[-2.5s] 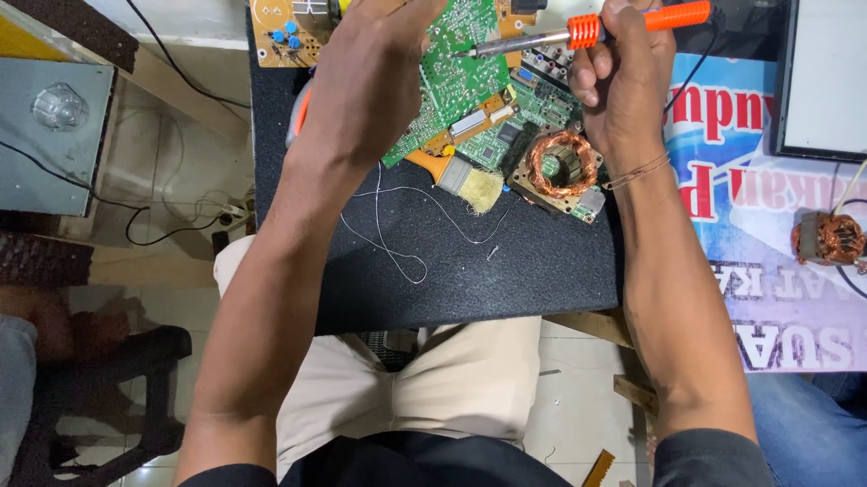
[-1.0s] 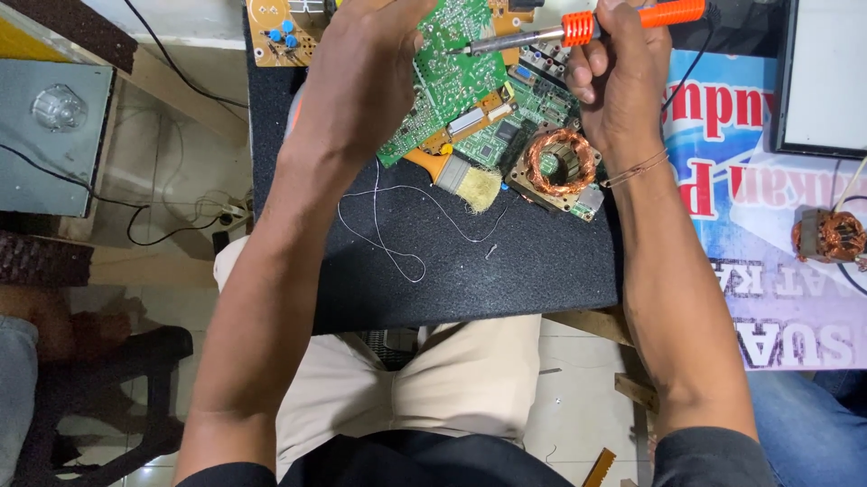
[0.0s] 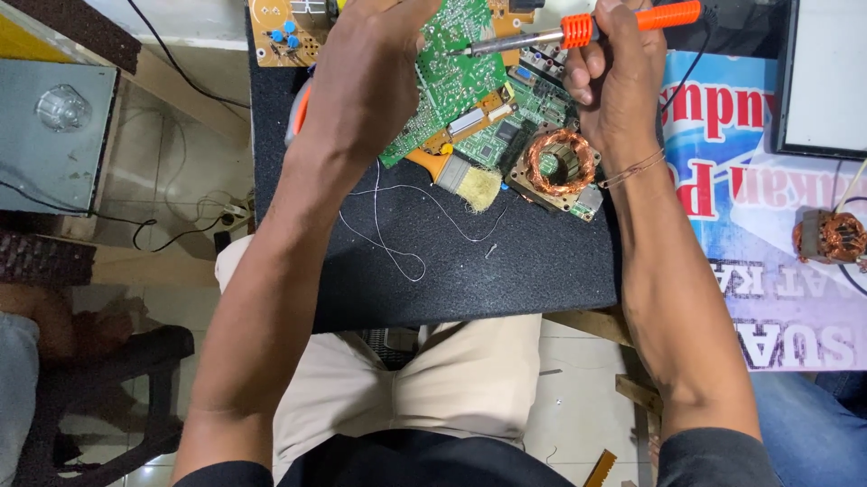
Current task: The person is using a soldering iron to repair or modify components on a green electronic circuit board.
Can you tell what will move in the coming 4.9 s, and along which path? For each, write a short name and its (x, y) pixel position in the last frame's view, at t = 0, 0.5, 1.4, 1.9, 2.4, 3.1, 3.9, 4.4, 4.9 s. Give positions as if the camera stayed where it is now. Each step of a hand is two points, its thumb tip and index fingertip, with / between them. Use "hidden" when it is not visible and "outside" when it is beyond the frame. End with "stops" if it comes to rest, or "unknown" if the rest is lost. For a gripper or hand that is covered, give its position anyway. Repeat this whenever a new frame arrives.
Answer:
left hand: (376, 44)/outside (379, 38)/outside (385, 39)/outside (383, 37)/outside (380, 40)/outside (385, 39)/outside (405, 35)/outside (398, 37)/outside (381, 48)/(438, 14)

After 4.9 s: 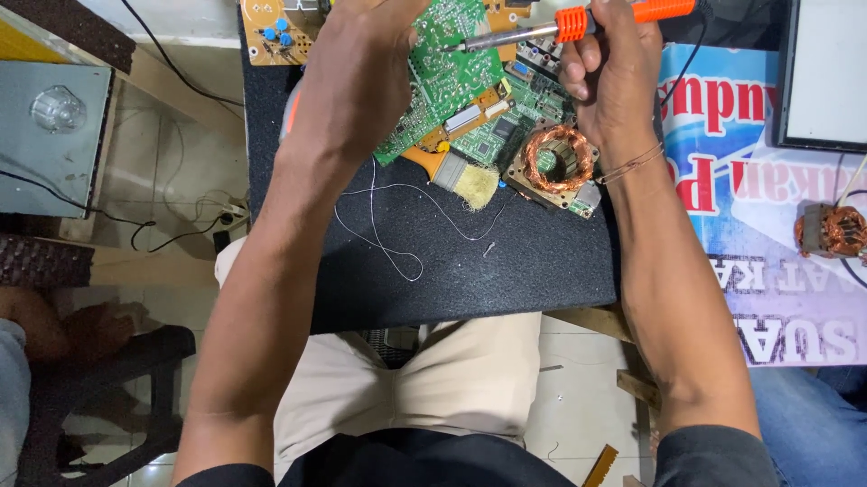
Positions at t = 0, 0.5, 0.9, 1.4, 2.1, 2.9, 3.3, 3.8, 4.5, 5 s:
left hand: (373, 45)/(431, 9) (376, 40)/(431, 8) (371, 41)/outside (365, 43)/outside (374, 40)/outside (377, 35)/outside (372, 38)/outside stops

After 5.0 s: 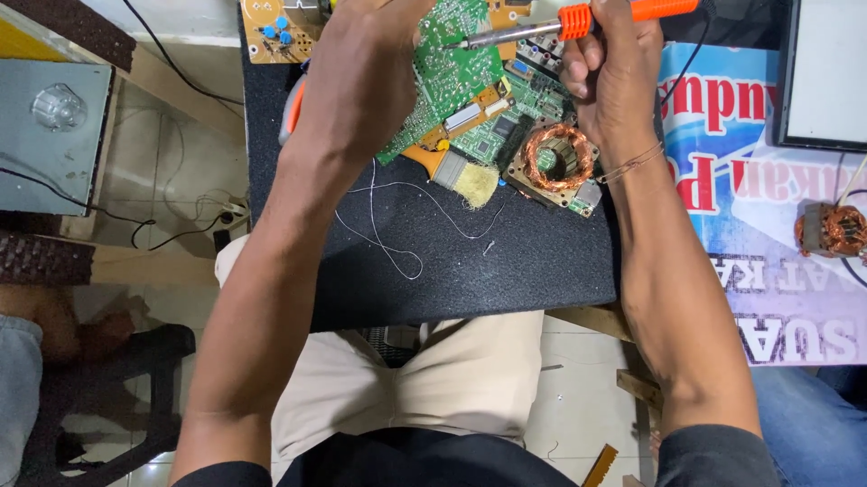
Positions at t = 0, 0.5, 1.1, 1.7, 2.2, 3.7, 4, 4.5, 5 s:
left hand: (372, 38)/outside (375, 36)/outside (373, 38)/outside (378, 36)/outside (375, 35)/outside (416, 19)/outside (408, 20)/outside (404, 28)/outside (398, 29)/outside
right hand: outside/(594, 51) outside/(594, 50) outside/(594, 47) outside/(596, 47) outside/(591, 52) outside/(617, 28) outside/(613, 29) (593, 0)/(610, 34) (591, 0)/(607, 35)

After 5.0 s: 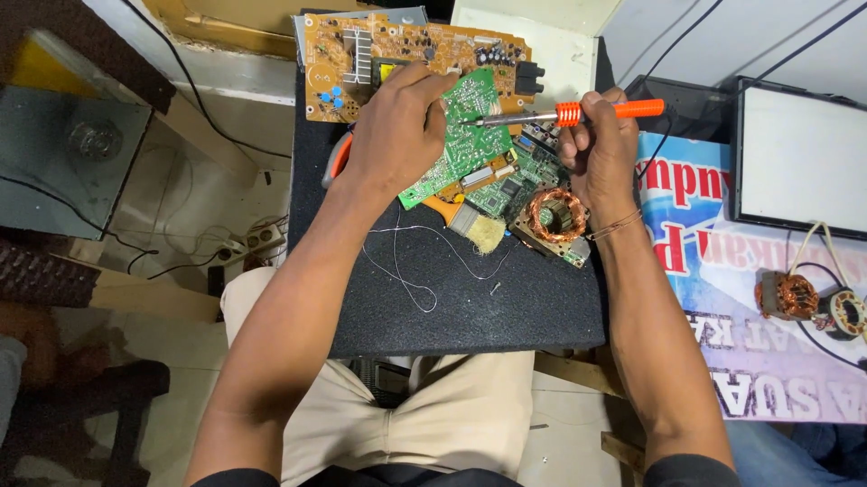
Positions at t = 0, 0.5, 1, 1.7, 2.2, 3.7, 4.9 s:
left hand: (435, 103)/(452, 73) (439, 101)/(458, 72) (439, 101)/(459, 75) (441, 100)/(458, 74) (445, 101)/(459, 75) (455, 101)/(475, 78) (458, 101)/(479, 84)

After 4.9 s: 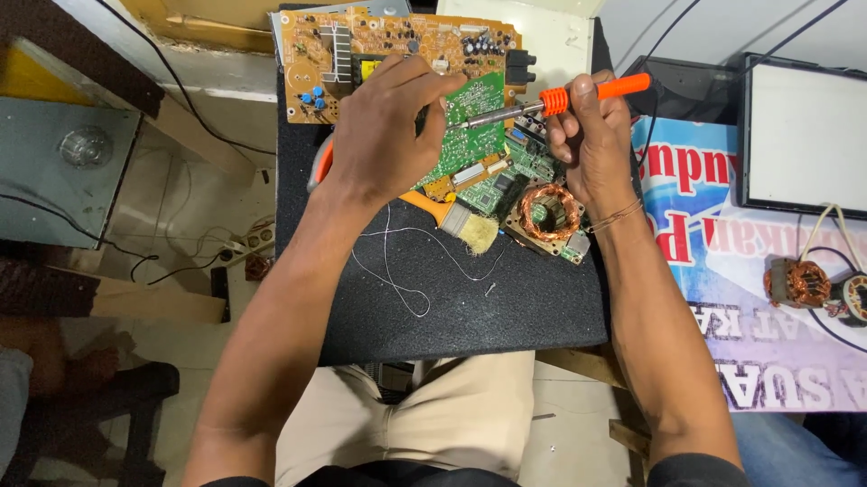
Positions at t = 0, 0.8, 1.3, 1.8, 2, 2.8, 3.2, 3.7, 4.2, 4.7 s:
orange-handled soldering iron: (554, 101) (554, 102) (552, 102) (559, 101) (562, 100) (561, 101) (611, 78) (633, 75) (629, 77) (616, 78)
green circuit board with solder side up: (459, 131) (459, 131) (459, 131) (454, 131) (453, 130) (454, 131) (441, 102) (448, 118) (459, 128) (442, 128)
left hand: (442, 98)/(462, 79) (442, 97)/(460, 79) (439, 95)/(457, 80) (435, 95)/(455, 78) (433, 95)/(453, 77) (433, 95)/(452, 78) (408, 65)/(433, 46) (425, 80)/(445, 55) (436, 81)/(458, 61) (516, 271)/(500, 254)
right hand: (578, 78)/(586, 104) (575, 81)/(583, 101) (574, 82)/(585, 103) (582, 83)/(592, 104) (584, 81)/(597, 99) (582, 82)/(595, 100) (645, 68)/(636, 97) (666, 72)/(653, 95) (660, 71)/(642, 95) (646, 69)/(639, 104)

